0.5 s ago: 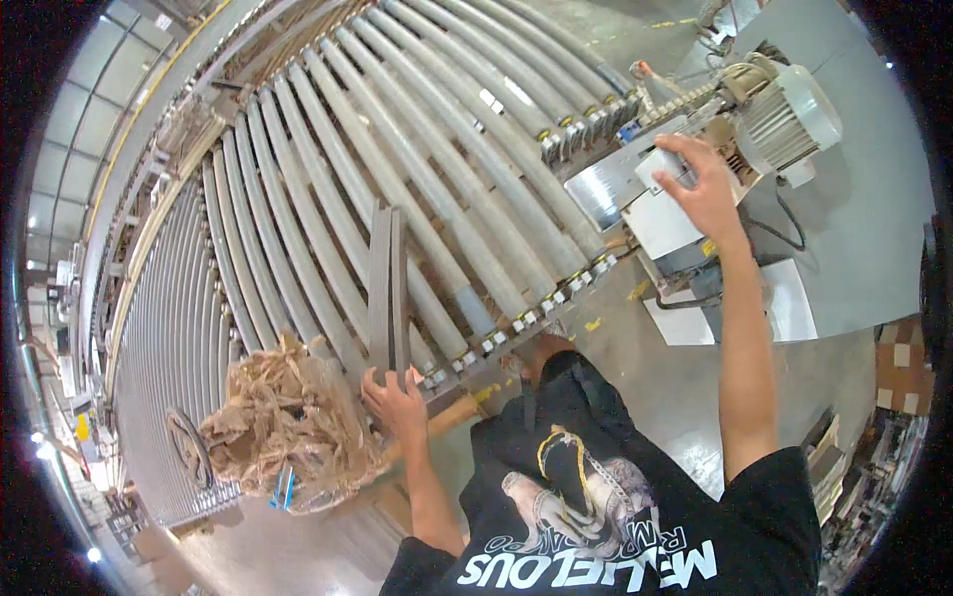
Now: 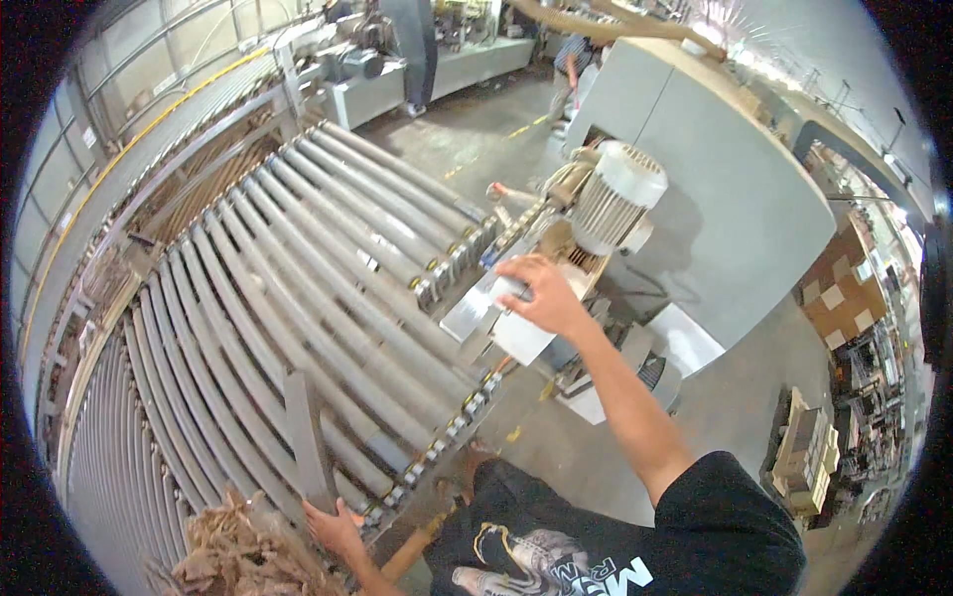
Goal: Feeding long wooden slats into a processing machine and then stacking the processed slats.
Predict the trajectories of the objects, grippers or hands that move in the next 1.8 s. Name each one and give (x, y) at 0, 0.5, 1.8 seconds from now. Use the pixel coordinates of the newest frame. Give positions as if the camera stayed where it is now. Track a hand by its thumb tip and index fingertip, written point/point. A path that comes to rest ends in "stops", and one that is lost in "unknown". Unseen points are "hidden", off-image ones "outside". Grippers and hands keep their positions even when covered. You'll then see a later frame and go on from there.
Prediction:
long gray-brown wooden slat: (316, 438) (320, 438) (389, 428)
left hand: (339, 502)/(300, 500) (343, 495)/(307, 497) (398, 508)/(383, 514)

